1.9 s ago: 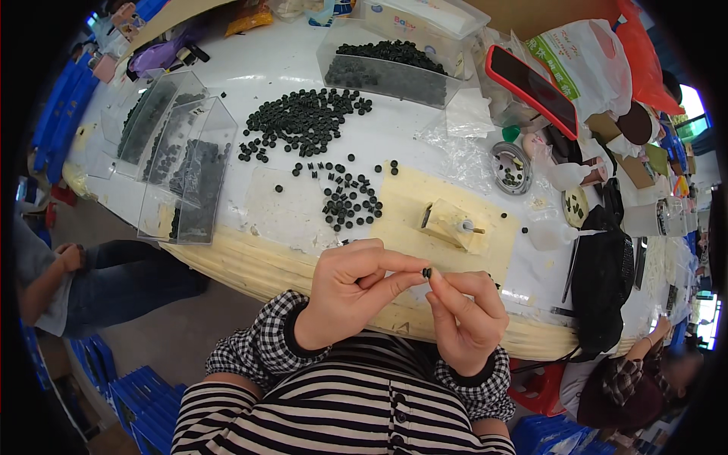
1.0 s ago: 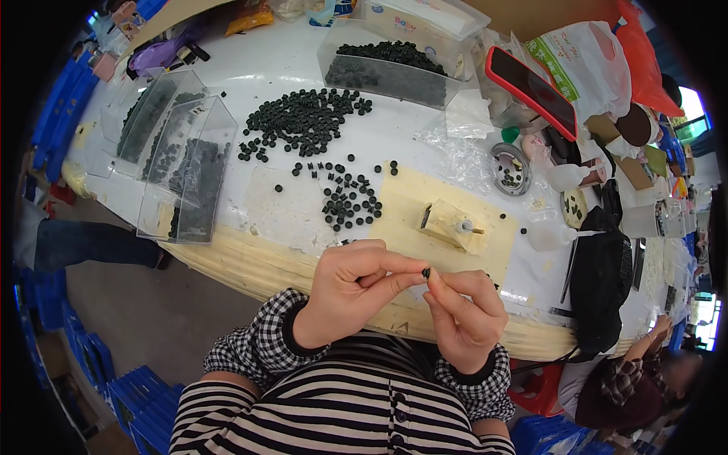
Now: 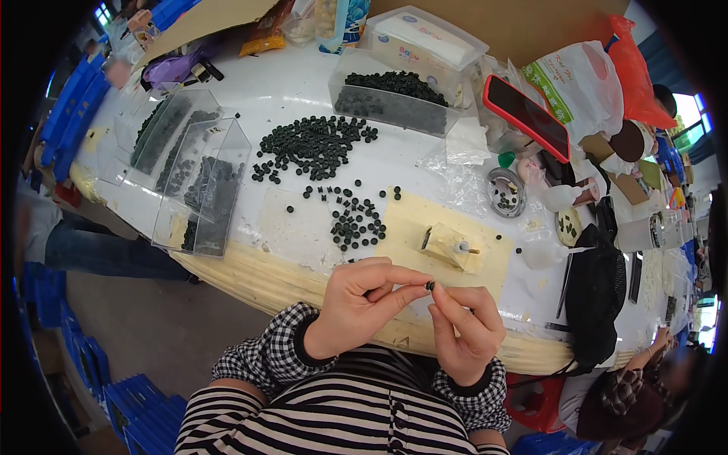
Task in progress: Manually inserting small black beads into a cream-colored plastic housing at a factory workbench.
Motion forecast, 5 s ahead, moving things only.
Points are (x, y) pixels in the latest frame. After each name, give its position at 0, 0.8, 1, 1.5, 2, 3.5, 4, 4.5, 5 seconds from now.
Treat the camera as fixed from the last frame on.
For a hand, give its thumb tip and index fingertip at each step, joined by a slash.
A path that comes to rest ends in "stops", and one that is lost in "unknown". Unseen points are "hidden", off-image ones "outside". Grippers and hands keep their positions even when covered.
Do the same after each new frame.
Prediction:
small black bead: (430, 286) (431, 285) (425, 281) (418, 268) (421, 279) stops
thin glue applicator stick: (472, 250) (472, 250) (472, 250) (471, 250) (466, 281) (469, 253) stops
left hand: (417, 295)/(426, 277) (417, 294)/(424, 277) (415, 289)/(421, 273) (409, 273)/(418, 265) (410, 281)/(423, 277) (408, 280)/(416, 261) (411, 283)/(421, 264) (410, 284)/(421, 270) (410, 283)/(418, 264)
right hand: (429, 305)/(434, 284) (432, 304)/(435, 285) (430, 302)/(433, 282) (477, 260)/(487, 241) (485, 281)/(489, 273) (473, 274)/(483, 252) (425, 303)/(430, 276) stops

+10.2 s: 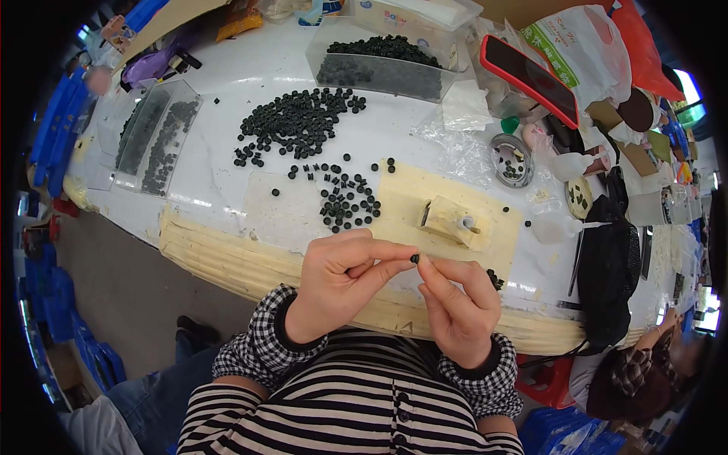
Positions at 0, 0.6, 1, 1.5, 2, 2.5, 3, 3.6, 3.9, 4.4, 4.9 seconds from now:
small black bead: (415, 258) (350, 197) hidden hidden hidden hidden hidden hidden hidden hidden hidden
small black bead: hidden hidden hidden hidden (422, 278) (423, 274) (422, 273) (417, 263) (420, 265) (424, 265) (424, 271)
handful of black beads: hidden hidden (345, 261) (388, 281) (384, 278) (381, 275) (379, 275) (376, 272) (375, 270) hidden hidden
left hand: (398, 264)/(407, 246) (337, 208)/(343, 198) (339, 234)/(362, 214) (386, 249)/(424, 235) (403, 271)/(430, 274) (409, 269)/(426, 264) (413, 274)/(426, 264) (399, 261)/(423, 256) (407, 271)/(424, 261) (410, 275)/(420, 255) (408, 277)/(425, 258)
right hand: (422, 286)/(424, 258) (429, 289)/(432, 263) (426, 288)/(430, 264) (412, 289)/(413, 268) (426, 287)/(430, 269) (433, 282)/(433, 271) (431, 281)/(432, 272) (437, 286)/(441, 265) (428, 287)/(428, 268) stops

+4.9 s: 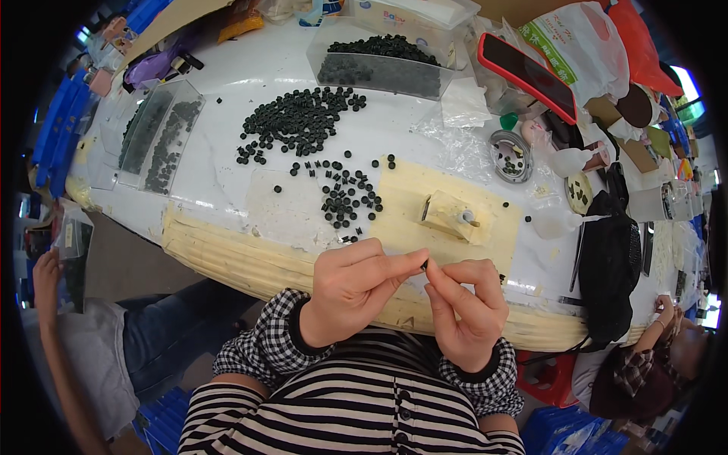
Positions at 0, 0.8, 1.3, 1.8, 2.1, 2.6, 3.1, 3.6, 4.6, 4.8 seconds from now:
small black bead: (424, 265) (424, 264) (422, 259) (413, 255) (421, 262) (421, 262) (418, 255) (414, 250) (417, 256) (419, 255)
thin glue applicator stick: (474, 224) (474, 224) (474, 224) (484, 228) (456, 265) (451, 260) (490, 224) (477, 222) stops
left hand: (408, 271)/(425, 252) (412, 269)/(424, 252) (413, 267)/(421, 251) (402, 257)/(419, 252) (409, 263)/(425, 260) (409, 266)/(424, 259) (407, 264)/(416, 248) (403, 258)/(410, 237) (406, 265)/(416, 245) (407, 264)/(417, 245)
right hand: (428, 284)/(429, 264) (428, 285)/(430, 262) (453, 274)/(461, 248) (487, 239)/(499, 223) (483, 263)/(486, 253) (476, 258)/(471, 249) (507, 228)/(514, 226) (473, 252)/(479, 228) (425, 285)/(422, 256) (424, 284)/(424, 256)

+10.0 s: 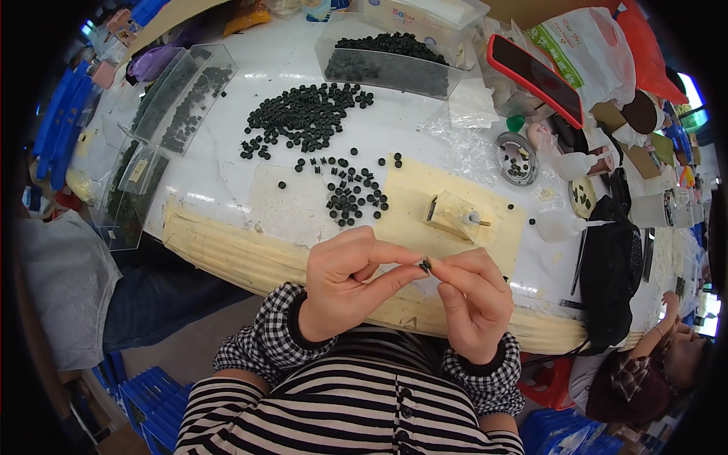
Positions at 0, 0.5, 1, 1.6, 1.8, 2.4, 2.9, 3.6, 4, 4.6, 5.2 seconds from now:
small black bead: (424, 266) (424, 264) (424, 264) (416, 256) (362, 189) hidden hidden hidden hidden hidden hidden
handful of black beads: hidden hidden hidden hidden hidden (374, 261) (367, 263) (407, 293) (417, 294) (434, 301) (399, 284)
small cluster of black beads: (499, 278) (499, 278) (499, 278) (499, 278) (499, 278) (499, 278) (499, 278) (499, 280) (490, 277) (453, 297) (414, 279)
left hand: (414, 272)/(417, 252) (411, 271)/(415, 256) (409, 271)/(412, 254) (400, 261)/(408, 243) (353, 213)/(356, 194) (348, 213)/(409, 216) (347, 222)/(398, 223) (407, 254)/(443, 266) (419, 257)/(452, 270) (438, 257)/(470, 272) (399, 244)/(427, 255)
right hand: (434, 283)/(431, 260) (433, 280)/(431, 255) (432, 280)/(429, 255) (435, 279)/(433, 252) (436, 280)/(435, 252) (421, 279)/(423, 258) (475, 289)/(508, 264) (486, 266)/(498, 270) (477, 268)/(492, 271) (459, 293)/(468, 278) (463, 282)/(476, 261)

